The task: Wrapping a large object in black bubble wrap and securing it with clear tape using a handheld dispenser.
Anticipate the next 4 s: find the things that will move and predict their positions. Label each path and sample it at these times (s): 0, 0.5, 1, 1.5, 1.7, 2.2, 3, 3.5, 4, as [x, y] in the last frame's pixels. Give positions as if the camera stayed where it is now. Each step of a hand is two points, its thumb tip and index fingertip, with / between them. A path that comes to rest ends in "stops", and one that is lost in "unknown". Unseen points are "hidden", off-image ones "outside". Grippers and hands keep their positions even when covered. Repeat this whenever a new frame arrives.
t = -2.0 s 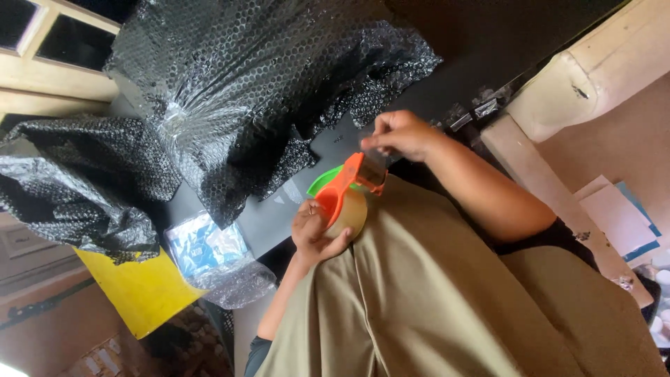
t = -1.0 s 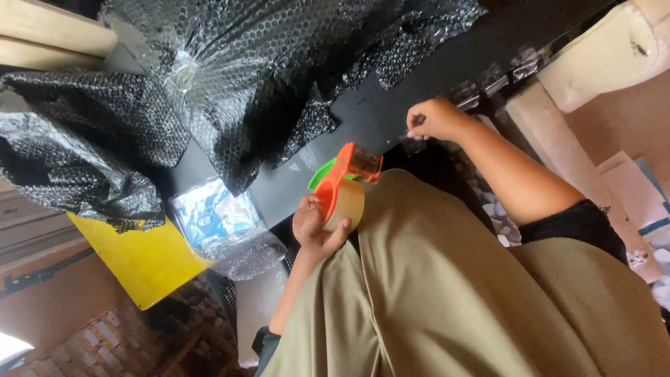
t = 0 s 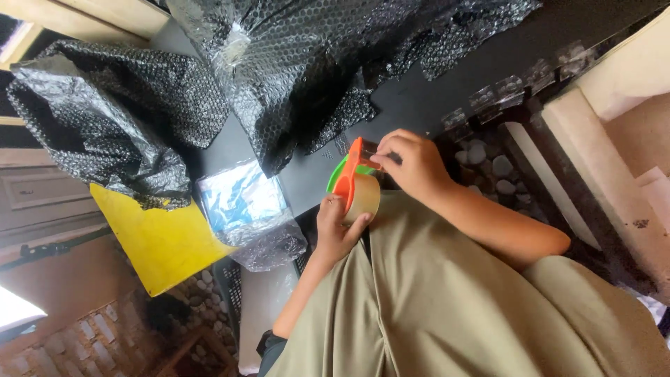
orange and green tape dispenser: [355, 182] [412, 164] [472, 150] [495, 149] [478, 155] [410, 176] [216, 202] stops
large package in black bubble wrap: [314, 52] [314, 52] [314, 52] [314, 52] [314, 52] [314, 52] [314, 52] [314, 52] [345, 33]
strip of clear tape: hidden hidden [491, 99] [466, 111] [448, 116] [419, 158] [439, 143] [422, 167] [422, 167]
left hand: [373, 213]/[348, 216] [405, 198]/[382, 201] [434, 187]/[412, 194] [441, 207]/[421, 204] [431, 197]/[415, 207] [400, 214]/[384, 221] [241, 203]/[232, 213] [254, 187]/[236, 186] [364, 130]/[367, 91]
right hand: [375, 158]/[380, 157] [412, 148]/[425, 144] [515, 68]/[525, 70] [464, 84]/[481, 82] [449, 91]/[466, 91] [405, 150]/[409, 150] [434, 138]/[437, 131] [413, 103]/[411, 92] [407, 83]/[398, 77]

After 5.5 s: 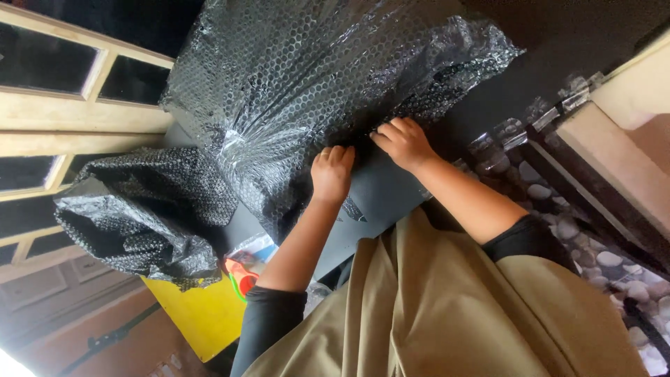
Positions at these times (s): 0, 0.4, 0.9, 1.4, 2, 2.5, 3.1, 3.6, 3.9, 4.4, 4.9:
large package in black bubble wrap: [325, 84] [319, 79] [317, 72] [312, 75] [317, 72] [318, 69] [316, 73] [322, 73] [325, 77] [328, 91] [323, 100]
strip of clear tape: [599, 81] [599, 81] [599, 81] [595, 99] [387, 152] [358, 127] [356, 119] hidden hidden hidden hidden
left hand: [348, 152]/[354, 149] [348, 144]/[350, 145] [356, 141]/[352, 144] [354, 145]/[351, 140] [353, 142]/[352, 140] [351, 138]/[350, 142] [359, 131]/[345, 146] [351, 129]/[342, 131] [353, 127]/[339, 130] [265, 236]/[239, 237] [282, 252]/[273, 252]
right hand: [370, 134]/[374, 137] [365, 128]/[366, 132] [375, 137]/[376, 137] [593, 101]/[578, 110] [386, 157]/[391, 162] [359, 117]/[370, 133] [365, 123]/[370, 118] [371, 147]/[376, 143] [361, 152]/[363, 141] [335, 210]/[331, 209] [303, 204]/[296, 202]

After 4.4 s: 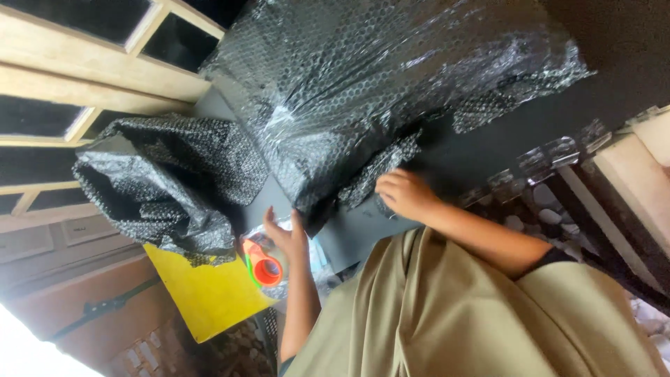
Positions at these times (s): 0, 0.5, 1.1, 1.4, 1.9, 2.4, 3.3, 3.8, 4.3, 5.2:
large package in black bubble wrap: [372, 79] [354, 101] [356, 91] [358, 88] [355, 86] [360, 84] [358, 87] [362, 87] [360, 88] [356, 93]
left hand: [297, 210]/[270, 206] [310, 230]/[303, 227] [333, 202]/[328, 197] [328, 194]/[330, 192] [323, 194]/[327, 188] [326, 194]/[327, 187] [323, 192]/[324, 191] [316, 188]/[321, 191] [319, 190]/[326, 191] [318, 192]/[319, 191]
right hand: [380, 191]/[376, 190] [349, 180]/[344, 176] [337, 182]/[337, 183] [340, 179]/[346, 185] [350, 179]/[351, 181] [370, 156]/[372, 160] [346, 180]/[339, 175] [344, 177]/[340, 171] [373, 155]/[368, 151] [607, 152]/[574, 159]

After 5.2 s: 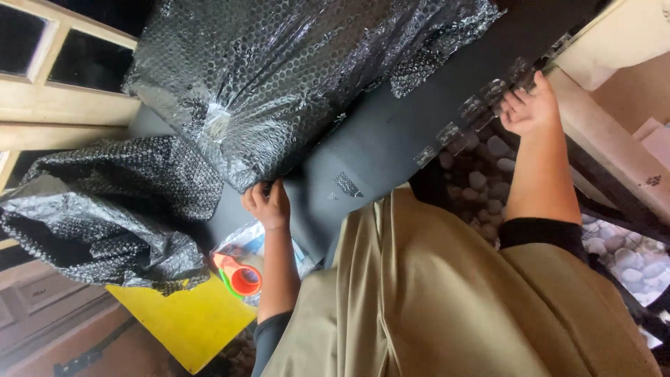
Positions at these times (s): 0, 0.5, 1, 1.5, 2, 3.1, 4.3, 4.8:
large package in black bubble wrap: [288, 68] [289, 78] [291, 74] [289, 73] [282, 69] [290, 70] [319, 41] [327, 34]
strip of clear tape: [520, 75] [434, 78] [278, 178] [265, 182] [264, 175] hidden hidden hidden
left hand: [277, 180]/[277, 179] [281, 183]/[279, 178] [279, 177]/[282, 181] [276, 179]/[277, 183] [271, 179]/[274, 186] [290, 197]/[278, 199] [442, 59]/[431, 31] [473, 0]/[467, 0]
right hand: [539, 70]/[512, 87] [439, 78]/[441, 88] [284, 177]/[296, 177] [273, 167]/[287, 174] [277, 170]/[284, 171] [354, 132]/[361, 131] [441, 27]/[448, 20] [451, 29]/[447, 19]

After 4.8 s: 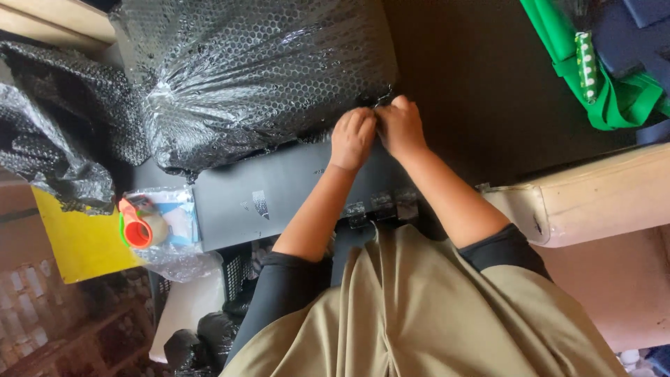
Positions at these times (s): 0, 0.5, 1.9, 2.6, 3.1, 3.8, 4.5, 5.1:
large package in black bubble wrap: [262, 75] [270, 67] [276, 72] [273, 75] [271, 78] [270, 76] [268, 55] [268, 48]
strip of clear tape: [406, 198] [406, 198] [406, 198] [406, 198] [406, 198] [379, 161] [394, 81] [388, 81]
left hand: [377, 119]/[376, 116] [370, 104]/[375, 97] [339, 116]/[336, 115] [361, 109]/[366, 104] [361, 114]/[370, 104] [362, 113]/[373, 100] [379, 101]/[367, 95] [372, 98]/[363, 91]
right hand: [379, 126]/[377, 117] [391, 107]/[395, 99] [385, 104]/[384, 96] [390, 106]/[416, 82] [427, 223]/[421, 222] [387, 162]/[395, 163] [391, 89]/[407, 68] [387, 103]/[391, 66]

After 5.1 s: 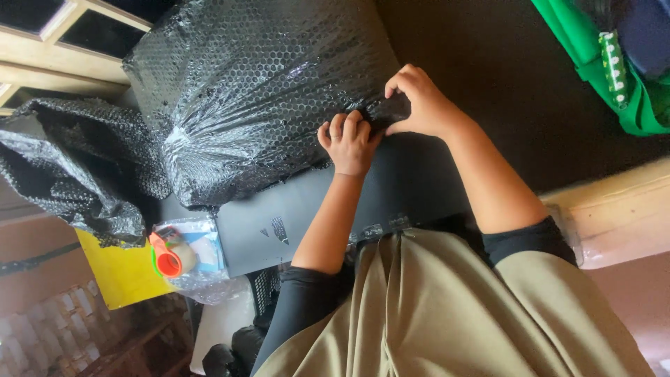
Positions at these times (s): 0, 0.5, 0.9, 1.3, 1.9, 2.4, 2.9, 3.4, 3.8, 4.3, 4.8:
large package in black bubble wrap: [267, 92] [282, 100] [255, 163] [246, 174] [298, 161] [287, 120] [283, 115] [274, 131] [267, 135] [275, 124] [273, 130]
blue fabric handle: hidden hidden [278, 59] [278, 99] [391, 202] [291, 263] [291, 263] [314, 253] [292, 187] hidden hidden
left hand: [376, 127]/[365, 123] [358, 214]/[349, 209] [294, 240]/[304, 228] [286, 265]/[266, 261] [240, 242]/[231, 209] [219, 212]/[192, 200] [232, 233]/[194, 239] [301, 187]/[303, 185] [250, 227]/[250, 233] [311, 197]/[315, 194] [316, 187]/[345, 174]
right hand: [391, 132]/[391, 99] [421, 67]/[411, 53] [358, 256]/[354, 228] [329, 116]/[339, 90] [392, 234]/[405, 224] [238, 228]/[251, 205] [370, 207]/[350, 194] [356, 213]/[355, 204] [308, 131]/[319, 116] [346, 168]/[361, 149] [358, 168]/[364, 159]

